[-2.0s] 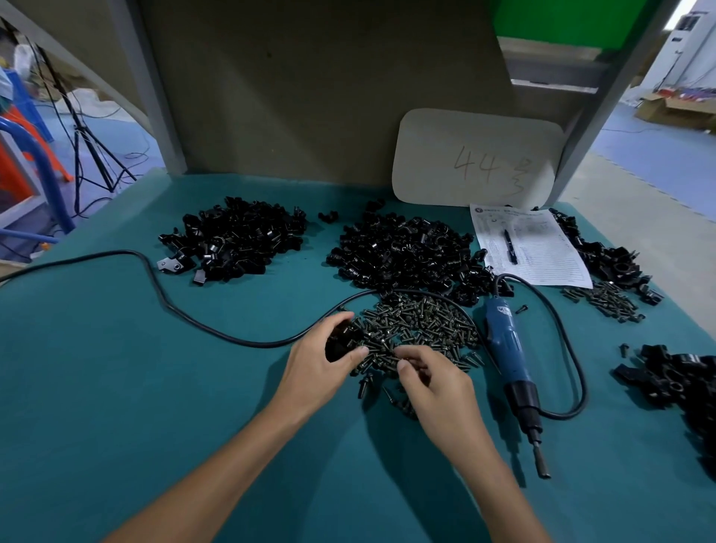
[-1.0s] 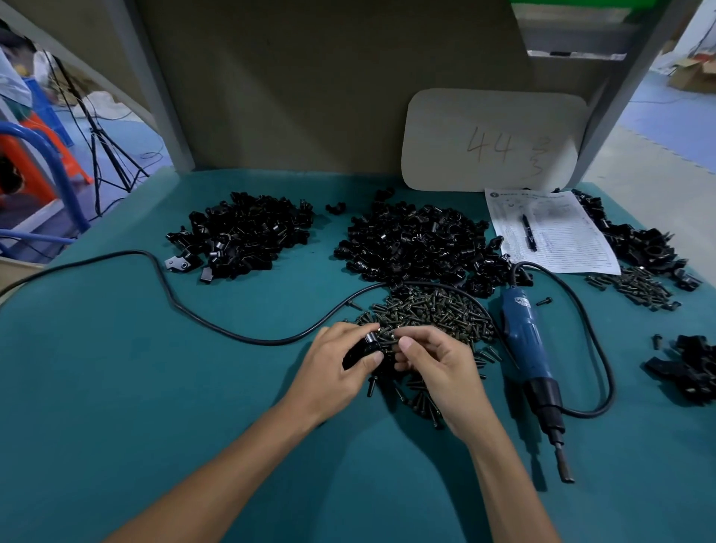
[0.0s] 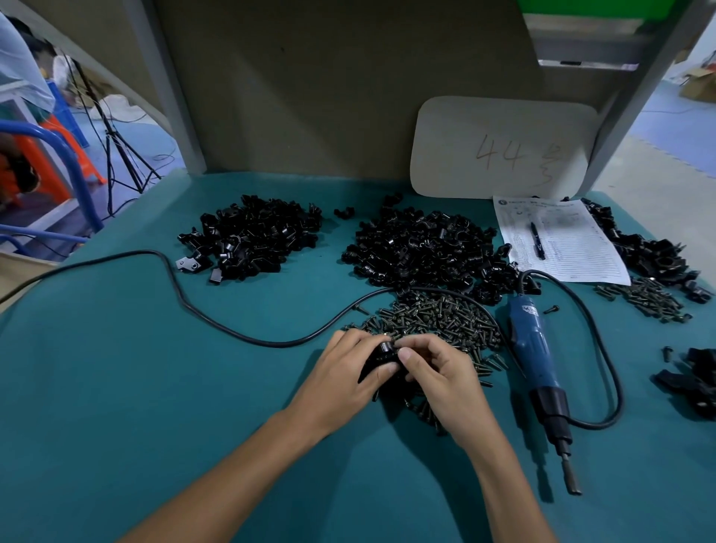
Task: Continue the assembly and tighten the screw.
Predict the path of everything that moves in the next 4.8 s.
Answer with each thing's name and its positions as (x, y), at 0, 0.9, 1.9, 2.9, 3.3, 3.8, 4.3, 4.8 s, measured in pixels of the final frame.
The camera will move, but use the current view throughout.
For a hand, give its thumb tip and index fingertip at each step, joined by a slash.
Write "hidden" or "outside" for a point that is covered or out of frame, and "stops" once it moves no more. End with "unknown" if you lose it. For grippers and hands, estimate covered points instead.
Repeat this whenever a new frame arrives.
blue electric screwdriver: (541, 373) (541, 373) (539, 348) (523, 347) (519, 348) (518, 352) stops
black plastic clamp assembly: (380, 359) (382, 364) (387, 370) (392, 383) stops
dark metal screw: (396, 349) (394, 351) hidden (409, 378) (407, 382) (407, 379) (407, 380) hidden
left hand: (395, 362)/(391, 337) (394, 367)/(392, 337) (405, 372)/(389, 354) (410, 391)/(389, 385) (409, 389)/(389, 373) stops
right hand: (403, 351)/(395, 347) (399, 350)/(400, 365) (562, 314)/(546, 330) (523, 327)/(508, 322) (521, 328)/(515, 323) (562, 329)/(519, 326) (548, 329)/(516, 328) (545, 330)/(511, 329)

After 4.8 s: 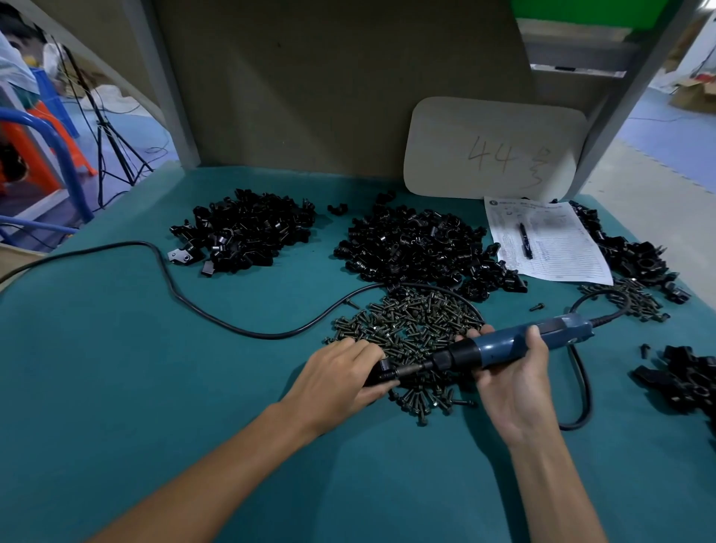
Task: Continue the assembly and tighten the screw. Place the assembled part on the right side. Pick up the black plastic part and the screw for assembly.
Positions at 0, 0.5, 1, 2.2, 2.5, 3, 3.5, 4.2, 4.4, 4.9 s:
blue electric screwdriver: (499, 347) (496, 347) (492, 344) (536, 385) stops
black plastic clamp assembly: (378, 372) (378, 372) (373, 371) (379, 359) (578, 348) outside (660, 386) stops
small black plastic clamp cap: hidden hidden hidden hidden hidden hidden hidden hidden (437, 255) (430, 280)
left hand: (395, 378)/(374, 366) (396, 376)/(376, 366) (393, 374)/(373, 370) (392, 370)/(387, 339) (381, 371)/(373, 365) (379, 372)/(372, 368) (288, 270)/(285, 258) (285, 258)/(269, 235) (285, 262)/(277, 245) (317, 276)/(310, 243)
right hand: (528, 325)/(497, 325) (528, 324)/(500, 321) (536, 323)/(494, 317) (381, 360)/(377, 344) (546, 338)/(558, 335) (698, 443)/outside (466, 297)/(467, 277) (433, 268)/(428, 254) (443, 260)/(435, 247) (426, 281)/(427, 264)

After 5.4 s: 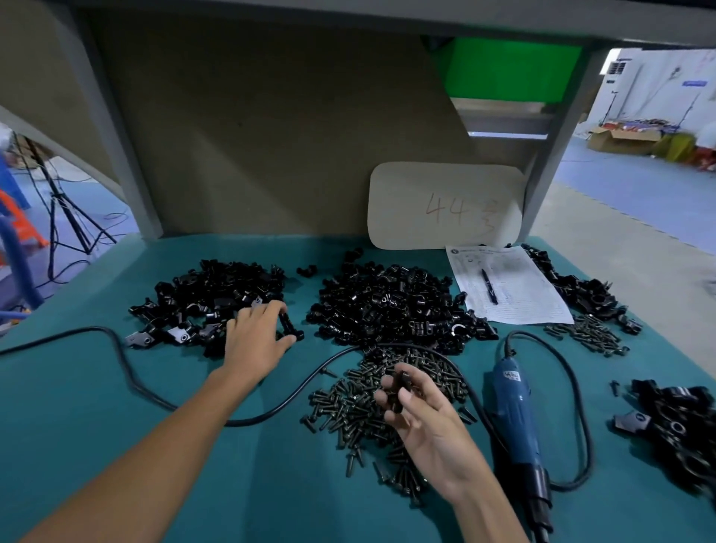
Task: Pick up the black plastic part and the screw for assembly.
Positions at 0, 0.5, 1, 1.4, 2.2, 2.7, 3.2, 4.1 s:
black plastic bracket: (272, 319) (330, 354) (357, 386) (358, 407) (349, 404) (356, 399) (358, 396) (367, 395)
small black plastic clamp cap: (398, 389) (400, 382) (388, 388) (390, 406) (376, 387) (377, 387) (384, 382) (381, 383)
left hand: (294, 333)/(284, 308) (344, 347)/(332, 348) (367, 394)/(367, 371) (383, 418)/(375, 394) (382, 403)/(375, 384) (378, 401)/(377, 376) (383, 399)/(386, 371) (388, 403)/(389, 357)
right hand: (396, 396)/(392, 368) (399, 391)/(390, 368) (393, 390)/(389, 363) (393, 389)/(391, 393) (386, 397)/(377, 383) (385, 385)/(374, 366) (394, 389)/(383, 368) (393, 390)/(383, 378)

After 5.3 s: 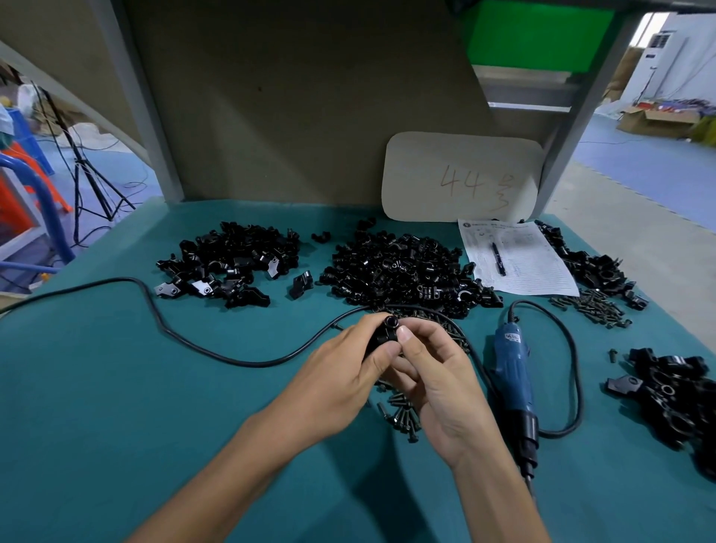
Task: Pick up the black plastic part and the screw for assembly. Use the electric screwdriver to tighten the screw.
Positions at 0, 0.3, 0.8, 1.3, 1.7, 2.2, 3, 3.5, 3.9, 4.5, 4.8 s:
blue electric screwdriver: (518, 395) (518, 395) (518, 395) (518, 395) (518, 395) (518, 395) (498, 350) (481, 352) (476, 351) stops
black plastic bracket: (379, 336) (380, 337) (361, 330) (361, 338) (368, 343) (374, 346) (364, 367) (366, 372) stops
small black plastic clamp cap: (390, 327) (390, 328) (369, 324) (368, 331) (377, 336) (380, 340) (370, 362) (371, 367) stops
dark metal screw: hidden hidden (392, 382) (393, 350) (385, 344) (388, 343) (381, 370) (380, 372) (381, 377) (379, 378) hidden
left hand: (398, 341)/(401, 322) (398, 342)/(402, 324) (372, 334)/(368, 318) (370, 345)/(368, 324) (378, 351)/(377, 332) (381, 353)/(380, 334) (368, 373)/(366, 347) (370, 378)/(368, 353) stops
right hand: (399, 330)/(393, 326) (399, 333)/(393, 327) (388, 372)/(395, 375) (394, 350)/(391, 355) (398, 346)/(385, 334) (393, 337)/(398, 364) (510, 331)/(501, 336) (491, 338)/(485, 335) (490, 335)/(480, 335) (504, 336)/(481, 335) (503, 336)/(478, 337)

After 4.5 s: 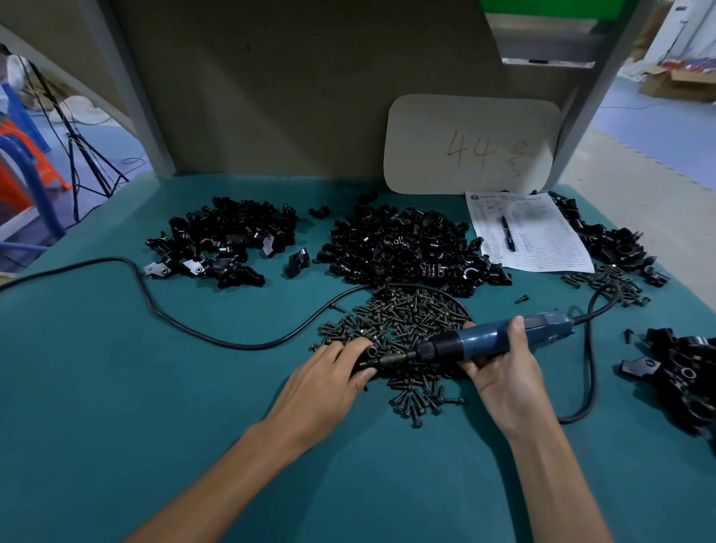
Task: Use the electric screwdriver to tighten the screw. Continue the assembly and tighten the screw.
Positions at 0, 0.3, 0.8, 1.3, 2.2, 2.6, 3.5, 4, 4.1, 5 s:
blue electric screwdriver: (481, 340) (479, 341) (477, 341) (476, 341) (571, 347) (537, 379) stops
black plastic bracket: (366, 359) (365, 360) (365, 360) (365, 359) (323, 334) (308, 336) (332, 349) (346, 366) (346, 367) (360, 372)
small black plastic clamp cap: (373, 354) (372, 354) (372, 354) (372, 355) (335, 333) (323, 330) (341, 340) (354, 357) (354, 359) (366, 365)
dark metal screw: hidden hidden hidden hidden hidden hidden (425, 355) (385, 346) (373, 346) (372, 362)
left hand: (370, 367)/(369, 339) (369, 366)/(369, 340) (371, 367)/(369, 341) (371, 368)/(369, 340) (306, 316)/(320, 301) (323, 324)/(332, 318) (346, 342)/(347, 324) (363, 362)/(357, 342) (364, 363)/(359, 345) (368, 380)/(364, 352)
right hand: (513, 316)/(487, 315) (512, 317)/(484, 318) (510, 317)/(483, 319) (509, 318)/(479, 319) (543, 330)/(587, 309) (472, 353)/(471, 336) (431, 356)/(426, 349) (389, 342)/(389, 339) (381, 345)/(379, 342) (374, 358)/(381, 376)

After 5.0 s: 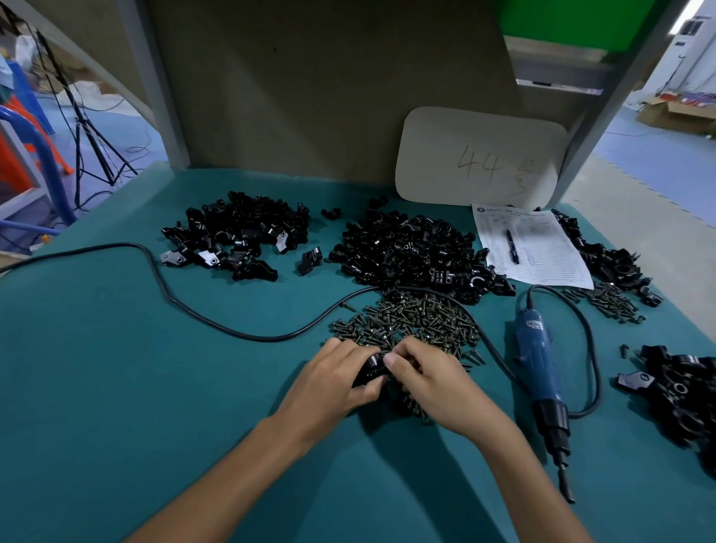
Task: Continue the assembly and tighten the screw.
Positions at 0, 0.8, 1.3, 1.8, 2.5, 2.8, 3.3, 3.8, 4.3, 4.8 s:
blue electric screwdriver: (543, 383) (543, 383) (544, 373) (497, 339) (493, 342) (490, 345) stops
black plastic bracket: (371, 368) (377, 373) (373, 368) (373, 375) stops
small black plastic clamp cap: (378, 363) (384, 367) (381, 364) (380, 371) stops
dark metal screw: (385, 359) (389, 360) (390, 367) (391, 370) (392, 379) (394, 379) hidden hidden hidden hidden
left hand: (380, 376)/(375, 350) (387, 382)/(377, 360) (386, 370)/(367, 369) (386, 377)/(370, 368) (391, 387)/(372, 382) (395, 386)/(370, 378) stops
right hand: (387, 356)/(393, 373) (389, 355)/(409, 388) (520, 354)/(540, 364) (511, 316)/(499, 319) (512, 317)/(494, 320) (519, 318)/(495, 321) (516, 320)/(492, 318) stops

